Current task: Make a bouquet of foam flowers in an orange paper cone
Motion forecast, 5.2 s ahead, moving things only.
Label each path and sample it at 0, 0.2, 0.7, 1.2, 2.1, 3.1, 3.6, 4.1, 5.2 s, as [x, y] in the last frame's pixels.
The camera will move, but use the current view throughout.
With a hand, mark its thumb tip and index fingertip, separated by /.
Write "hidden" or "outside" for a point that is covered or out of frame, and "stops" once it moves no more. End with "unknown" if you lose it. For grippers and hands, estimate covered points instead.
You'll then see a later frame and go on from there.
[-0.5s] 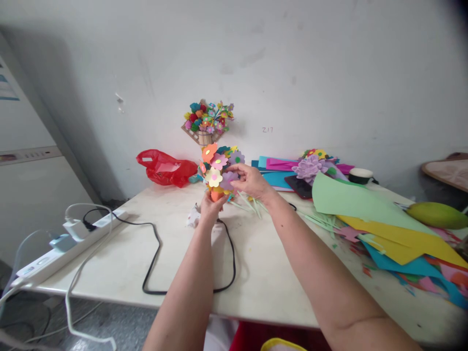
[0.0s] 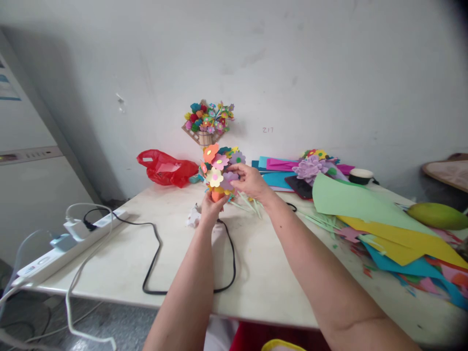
foam flower bouquet in orange paper cone: [219, 173] [219, 172] [212, 177] [201, 176] [210, 169] [185, 168] [190, 168] [190, 167] [211, 173]
white hot glue gun: [194, 217] [194, 217] [194, 217] [194, 217] [194, 217] [206, 217] [194, 211] [183, 207] [183, 207]
left hand: [230, 195]/[220, 193] [230, 195]/[220, 193] [218, 191]/[216, 193] [209, 190]/[212, 192] [230, 193]/[226, 188] [205, 187]/[197, 193] [209, 186]/[202, 191] [208, 185]/[201, 188] [227, 192]/[220, 197]
right hand: [232, 182]/[225, 171] [232, 182]/[225, 171] [238, 169]/[237, 169] [221, 207]/[217, 201] [219, 205]/[218, 202] [213, 221]/[213, 216] [209, 206]/[205, 205] [214, 202]/[211, 204] [244, 200]/[242, 200]

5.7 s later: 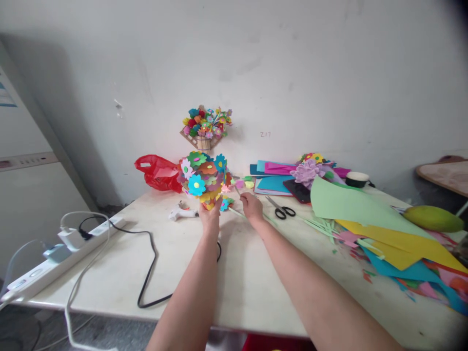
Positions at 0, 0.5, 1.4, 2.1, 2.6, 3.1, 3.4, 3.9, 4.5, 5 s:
foam flower bouquet in orange paper cone: [204, 178] [205, 179] [206, 179] [208, 180] [211, 181] stops
pink foam flower with yellow center: hidden [225, 197] [240, 186] [236, 170] [225, 176] [226, 171] [226, 169] [227, 167] [222, 188] [246, 182]
right hand: [243, 198]/[240, 197] [237, 203]/[234, 202] [239, 191]/[236, 190] [227, 178]/[229, 186] [225, 179]/[220, 164] [227, 176]/[223, 159] [224, 176]/[225, 159] [228, 174]/[226, 157] [225, 182]/[223, 171] [228, 184]/[229, 197]

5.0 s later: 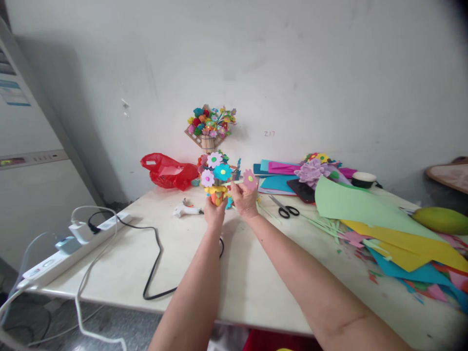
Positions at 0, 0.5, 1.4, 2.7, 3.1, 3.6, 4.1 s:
pink foam flower with yellow center: [250, 179] [255, 167] [244, 162] [236, 173] [235, 172] stops
left hand: [225, 199]/[217, 198] [231, 196]/[222, 197] stops
right hand: [232, 182]/[233, 195] [233, 179]/[232, 187] [234, 179]/[232, 181] [228, 182]/[230, 184] stops

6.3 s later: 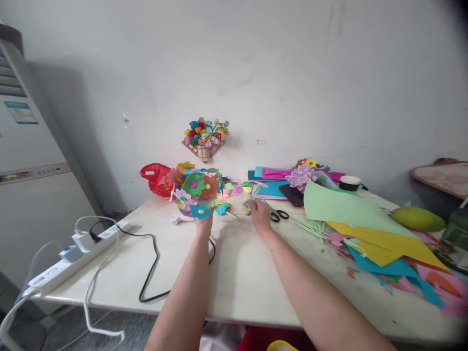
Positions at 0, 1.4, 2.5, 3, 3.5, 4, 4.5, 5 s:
foam flower bouquet in orange paper cone: [196, 192] [205, 187] [210, 187] [210, 188] [213, 189] stops
blue foam flower with pink center: [222, 209] [222, 209] hidden [257, 177] [246, 169] [240, 171] [236, 174] [233, 176]
left hand: [216, 203]/[210, 204] [218, 201]/[210, 206] [217, 201]/[217, 206] [205, 200]/[218, 205] [206, 200]/[218, 207] [209, 200]/[221, 208] stops
right hand: [251, 201]/[248, 206] [235, 213]/[232, 213] [232, 214]/[229, 215] [243, 189]/[244, 194] [231, 179]/[232, 185] [229, 181]/[230, 184] [227, 183]/[227, 185] [224, 186]/[226, 188]

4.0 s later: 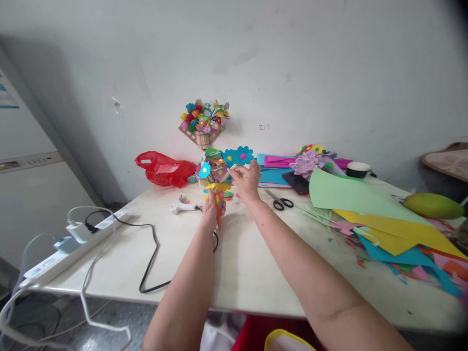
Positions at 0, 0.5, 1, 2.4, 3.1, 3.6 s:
foam flower bouquet in orange paper cone: [216, 176] [217, 177] [217, 177] [217, 177] [206, 176] [205, 174]
blue foam flower with pink center: [244, 156] [239, 160] [235, 161] [237, 156] [238, 188] [231, 196]
right hand: [230, 168]/[232, 171] [229, 170]/[228, 172] [226, 173]/[227, 175] [227, 168]/[228, 173] [237, 205]/[237, 209] [238, 195]/[237, 199]

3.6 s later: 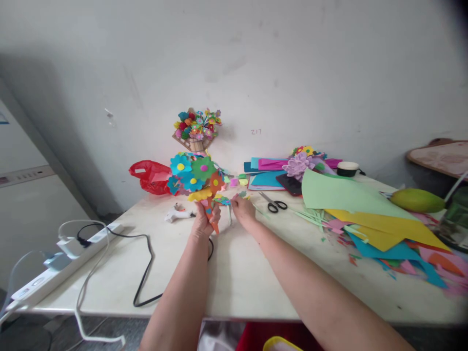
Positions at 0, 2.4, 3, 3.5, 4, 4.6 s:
foam flower bouquet in orange paper cone: [197, 181] [214, 183] [204, 184] [205, 183] [207, 182] [213, 182]
pale blue foam flower with yellow center: hidden hidden hidden hidden [273, 144] [235, 136]
left hand: [196, 197]/[213, 205] [223, 205]/[220, 207] [218, 204]/[213, 204] unknown
right hand: [233, 200]/[232, 204] [226, 217]/[219, 216] [253, 200]/[249, 201] [248, 200]/[247, 203] [260, 151]/[259, 156] [228, 150]/[228, 156]

